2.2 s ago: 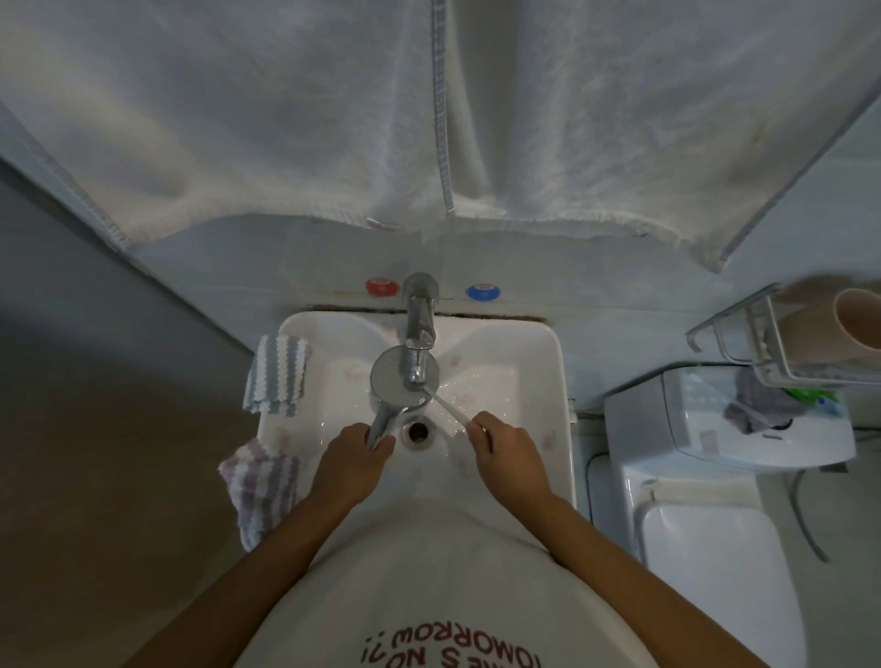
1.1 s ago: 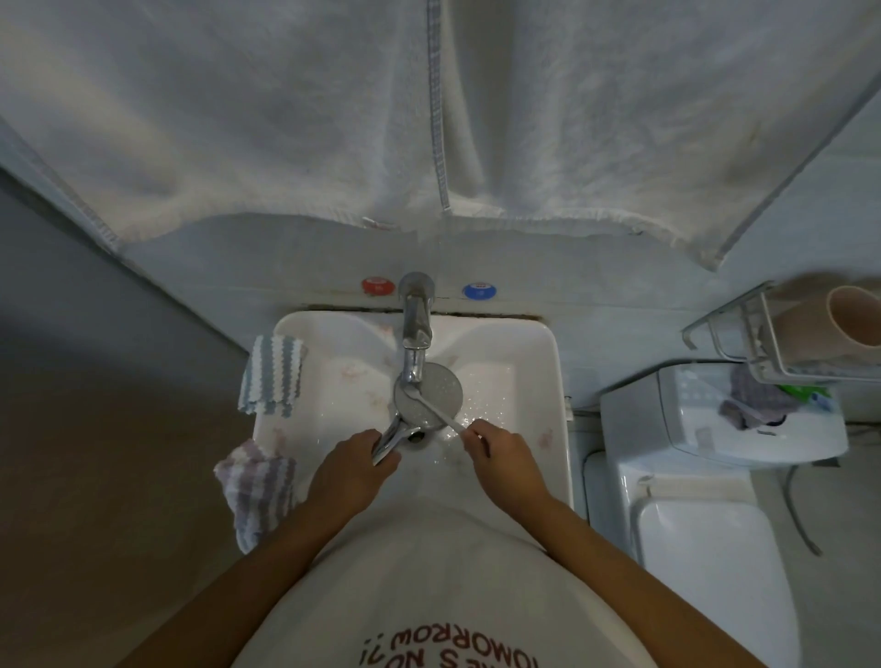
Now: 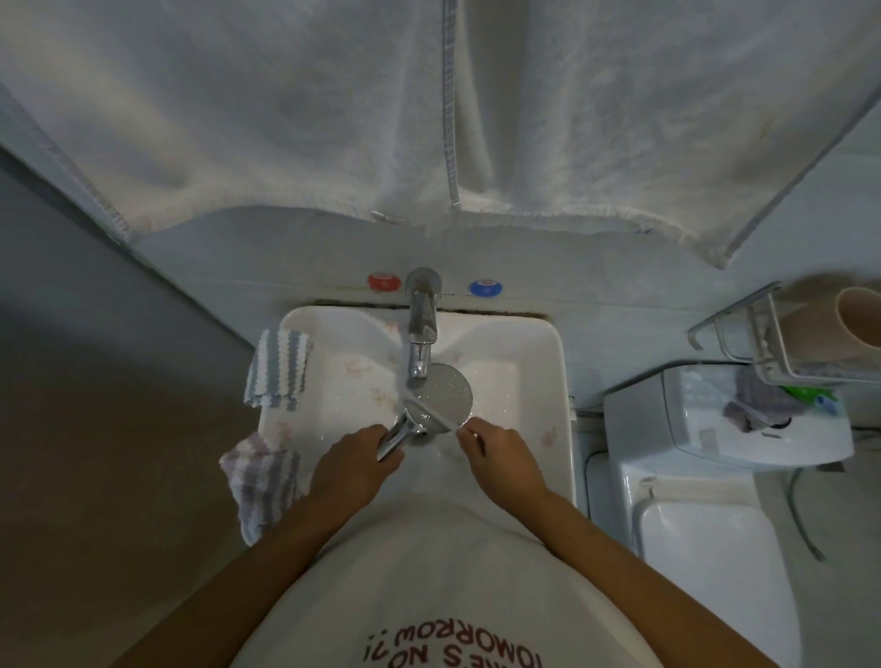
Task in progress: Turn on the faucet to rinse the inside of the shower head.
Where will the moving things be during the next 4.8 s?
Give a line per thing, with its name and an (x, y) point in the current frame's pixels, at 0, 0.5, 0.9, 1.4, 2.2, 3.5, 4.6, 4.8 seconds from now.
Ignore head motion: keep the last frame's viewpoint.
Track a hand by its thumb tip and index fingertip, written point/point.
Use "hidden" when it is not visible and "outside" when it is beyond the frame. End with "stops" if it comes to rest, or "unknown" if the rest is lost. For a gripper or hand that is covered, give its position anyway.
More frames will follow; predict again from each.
chrome shower head: (429, 406) (425, 397) (416, 395) (410, 389) (388, 387) (407, 398) (422, 406) (421, 403)
white toothbrush: (440, 420) (454, 403) (442, 430) (446, 413) (454, 408) (442, 422) (444, 411) (455, 403)
left hand: (401, 449)/(384, 456) (399, 439)/(381, 448) (394, 437)/(376, 447) (391, 430)/(373, 446) (381, 432)/(365, 452) (392, 444)/(375, 460) (400, 450)/(381, 460) (400, 447)/(381, 458)

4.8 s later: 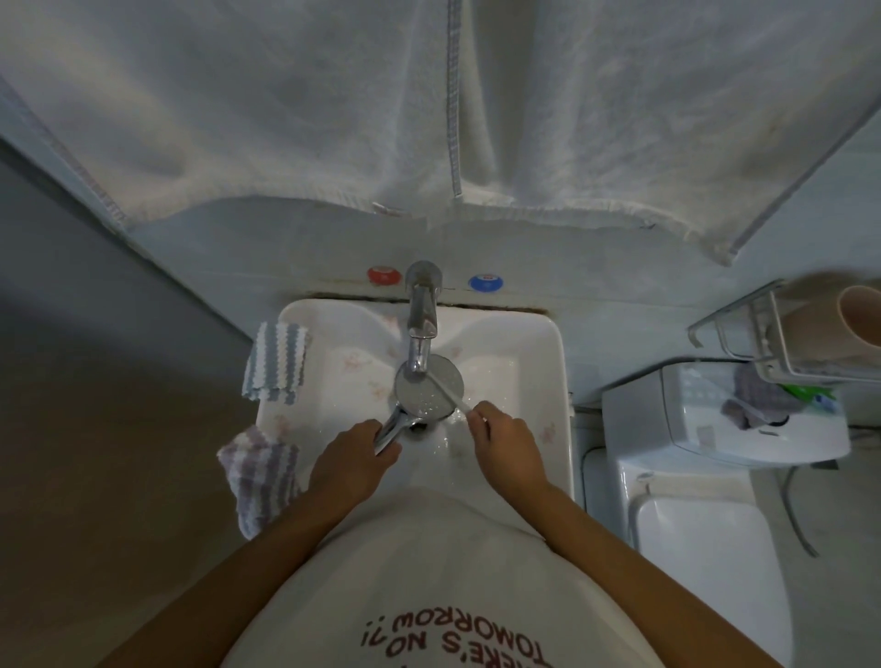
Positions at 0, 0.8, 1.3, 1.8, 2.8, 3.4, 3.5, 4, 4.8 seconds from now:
chrome shower head: (420, 398) (406, 390) (401, 388) (391, 385) (387, 392) (386, 395) (390, 398) (396, 402) (406, 406)
white toothbrush: (454, 398) (440, 413) (436, 423) (443, 416) (453, 408) (448, 412) (459, 406) (450, 408) (443, 407)
left hand: (399, 441)/(380, 453) (389, 435)/(371, 451) (385, 434)/(367, 449) (379, 431)/(363, 448) (377, 441)/(363, 456) (376, 445)/(361, 463) (378, 446)/(361, 463) (380, 450)/(362, 465) (388, 452)/(366, 465)
right hand: (471, 414)/(477, 435) (462, 426)/(469, 444) (457, 432)/(466, 450) (464, 425)/(471, 443) (475, 420)/(479, 439) (470, 424)/(476, 445) (479, 418)/(484, 440) (473, 422)/(477, 443) (464, 418)/(471, 441)

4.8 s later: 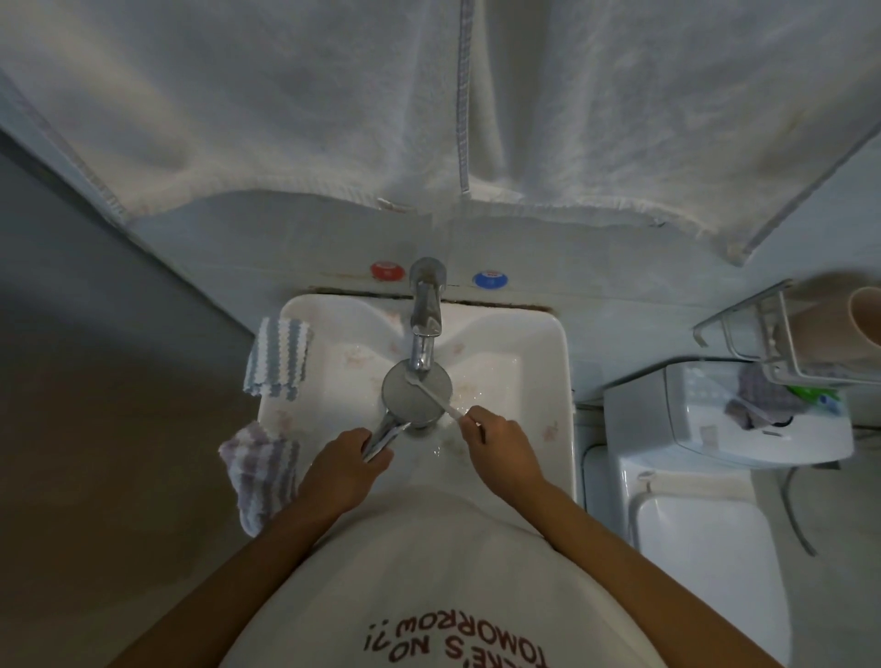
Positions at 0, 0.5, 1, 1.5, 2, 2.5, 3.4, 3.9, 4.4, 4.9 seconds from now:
chrome shower head: (409, 404) (418, 407) (406, 392) (422, 386) (424, 389) (417, 391) (404, 391) (396, 389) (408, 405) (409, 403)
white toothbrush: (446, 405) (448, 404) (430, 424) (448, 414) (453, 413) (456, 415) (462, 410) (469, 411) (496, 421) (484, 425)
left hand: (391, 449)/(368, 462) (394, 451)/(371, 463) (385, 436)/(363, 450) (398, 429)/(377, 438) (400, 432)/(380, 441) (396, 432)/(373, 445) (386, 435)/(363, 448) (378, 433)/(361, 447) (388, 450)/(364, 460) (387, 446)/(364, 455)
right hand: (467, 416)/(475, 440) (461, 414)/(469, 436) (456, 437)/(462, 457) (475, 432)/(481, 454) (478, 432)/(483, 453) (482, 435)/(488, 458) (485, 431)/(486, 452) (490, 433)/(492, 456) (512, 443)/(516, 446) (505, 451)/(509, 452)

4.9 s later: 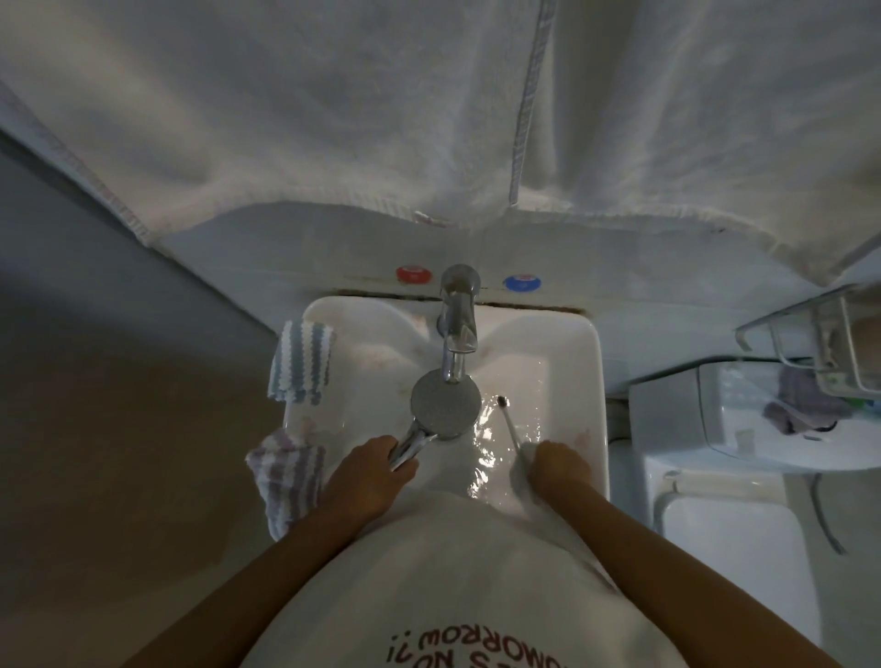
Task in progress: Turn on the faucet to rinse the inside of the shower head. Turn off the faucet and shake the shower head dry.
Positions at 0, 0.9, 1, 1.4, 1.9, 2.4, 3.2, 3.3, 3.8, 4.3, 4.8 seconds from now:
chrome shower head: (438, 413) (434, 412) (434, 413) (435, 414) (439, 407) (436, 421) (441, 434) (440, 430) (442, 429) stops
white toothbrush: (515, 434) (531, 474) stops
left hand: (416, 457)/(394, 469) (416, 456)/(390, 468) (416, 456)/(392, 468) (417, 457)/(393, 469) (424, 452)/(402, 466) (452, 370)/(432, 363) (437, 373)/(431, 384) (420, 374)/(421, 392) (448, 372)/(440, 379) (464, 382)/(445, 371) (448, 374)/(439, 381)
right hand: (535, 460)/(538, 460) (460, 301)/(438, 329) (461, 301)/(438, 330) (462, 305)/(440, 327) (471, 364)/(474, 386) (459, 368)/(450, 367) (451, 373)/(453, 389) (452, 380)/(457, 388) (457, 367)/(455, 386) (477, 352)/(466, 373) (464, 367)/(453, 368)

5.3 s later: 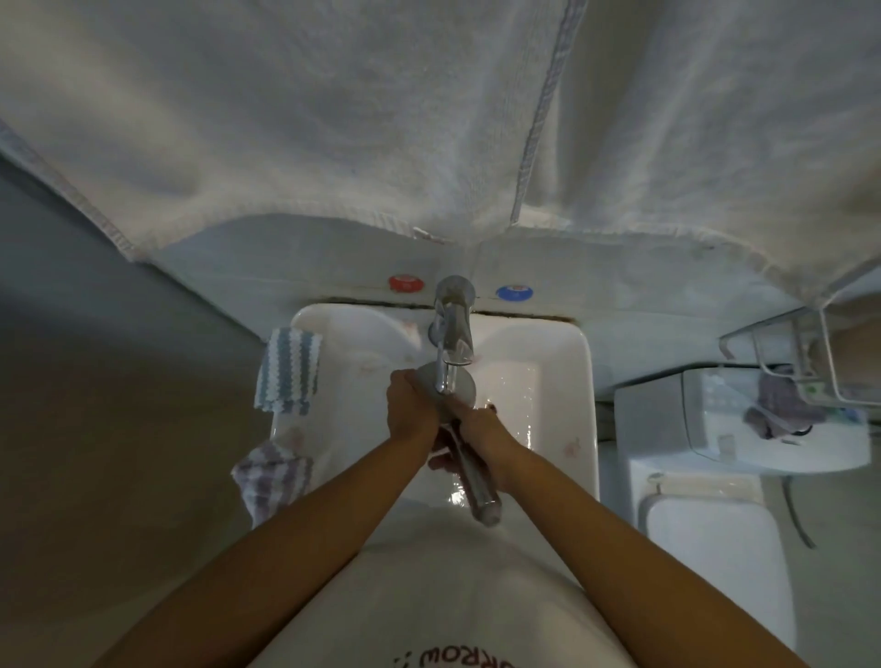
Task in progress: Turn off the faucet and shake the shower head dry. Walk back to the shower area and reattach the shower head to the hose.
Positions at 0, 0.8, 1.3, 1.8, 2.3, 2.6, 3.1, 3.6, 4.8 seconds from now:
chrome shower head: (454, 427) (473, 441) (467, 421) (476, 425) (557, 399) (550, 433) (589, 390) (683, 473) outside
left hand: (425, 373)/(420, 380) (454, 420)/(468, 389) (403, 345)/(400, 380) (460, 356)/(440, 387) (438, 450)/(426, 485) (438, 474)/(438, 509) (459, 522)/(467, 557) (455, 475)/(461, 500) outside
right hand: (441, 399)/(425, 432) (465, 448)/(469, 460) (479, 450)/(486, 464) (487, 458)/(492, 465) (537, 420)/(541, 445) (541, 457)/(543, 469) (565, 428)/(581, 442) (661, 498)/(676, 526) outside

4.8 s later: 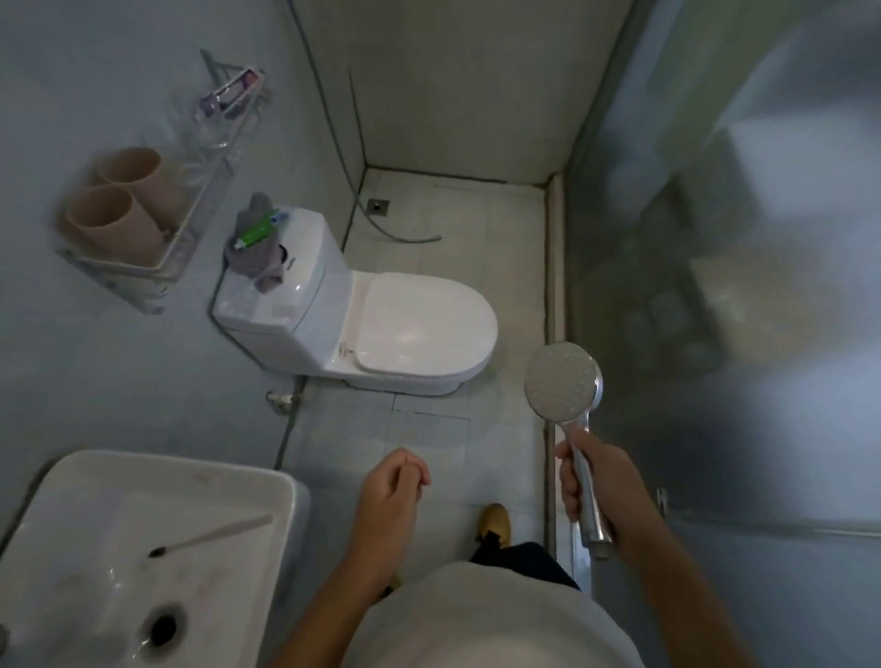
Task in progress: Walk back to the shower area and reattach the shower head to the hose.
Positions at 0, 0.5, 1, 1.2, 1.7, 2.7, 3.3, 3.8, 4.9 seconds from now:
chrome shower head: (567, 404) (668, 365) (689, 287) (670, 220) (630, 133) (547, 52) (499, 80) (475, 141) (457, 201)
metal shower hose: (336, 145) (336, 145) (336, 145) (336, 145) (336, 145) (336, 145) (336, 145) (336, 145) (384, 245)
left hand: (412, 472)/(425, 490) (542, 399)/(559, 412) (567, 282)/(580, 290) (556, 223)/(569, 230) (556, 163)/(570, 163) (497, 54)/(506, 54) (462, 93)/(465, 98) (455, 160)/(454, 164) (440, 237)/(438, 235)
right hand: (569, 433)/(556, 460) (665, 388)/(652, 409) (684, 306)/(671, 322) (666, 240)/(654, 253) (628, 145)/(621, 157) (542, 68)/(545, 65) (499, 90)/(501, 86) (476, 145)/(476, 151) (458, 207)/(459, 213)

